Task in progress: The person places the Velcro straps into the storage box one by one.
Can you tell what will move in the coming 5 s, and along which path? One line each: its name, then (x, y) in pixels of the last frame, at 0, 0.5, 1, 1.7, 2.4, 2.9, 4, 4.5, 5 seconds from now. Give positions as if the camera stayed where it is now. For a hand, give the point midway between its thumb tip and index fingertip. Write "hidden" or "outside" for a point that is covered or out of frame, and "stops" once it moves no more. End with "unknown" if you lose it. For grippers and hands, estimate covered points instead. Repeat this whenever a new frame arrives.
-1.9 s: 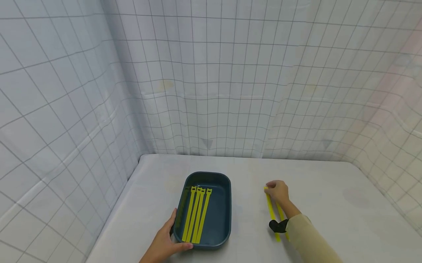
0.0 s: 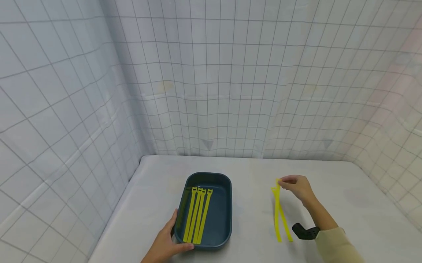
yellow Velcro strap: (276, 211) (280, 212) (285, 212) (275, 197) (226, 201) (218, 211) (214, 210) (214, 210) (213, 213)
right hand: (272, 181) (278, 183) (286, 185) (281, 174) (232, 176) (220, 184) (215, 181) stops

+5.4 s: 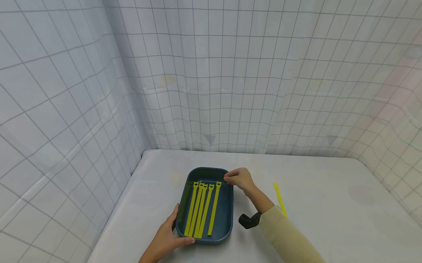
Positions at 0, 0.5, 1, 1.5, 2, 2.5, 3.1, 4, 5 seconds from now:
right hand: (219, 177) (240, 175) (258, 178) (270, 178) (270, 182) (267, 183) (269, 185) (272, 183) (279, 181)

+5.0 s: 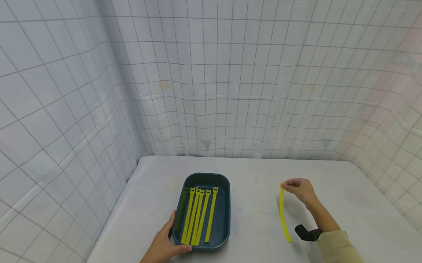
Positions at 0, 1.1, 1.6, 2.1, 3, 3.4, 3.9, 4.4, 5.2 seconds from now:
yellow Velcro strap: (282, 214) (289, 212) (293, 210) (295, 208) (256, 197) (236, 203) (228, 207) (225, 213) hidden
right hand: (275, 184) (283, 182) (289, 183) (292, 183) (259, 172) (240, 174) (231, 179) (225, 183) unknown

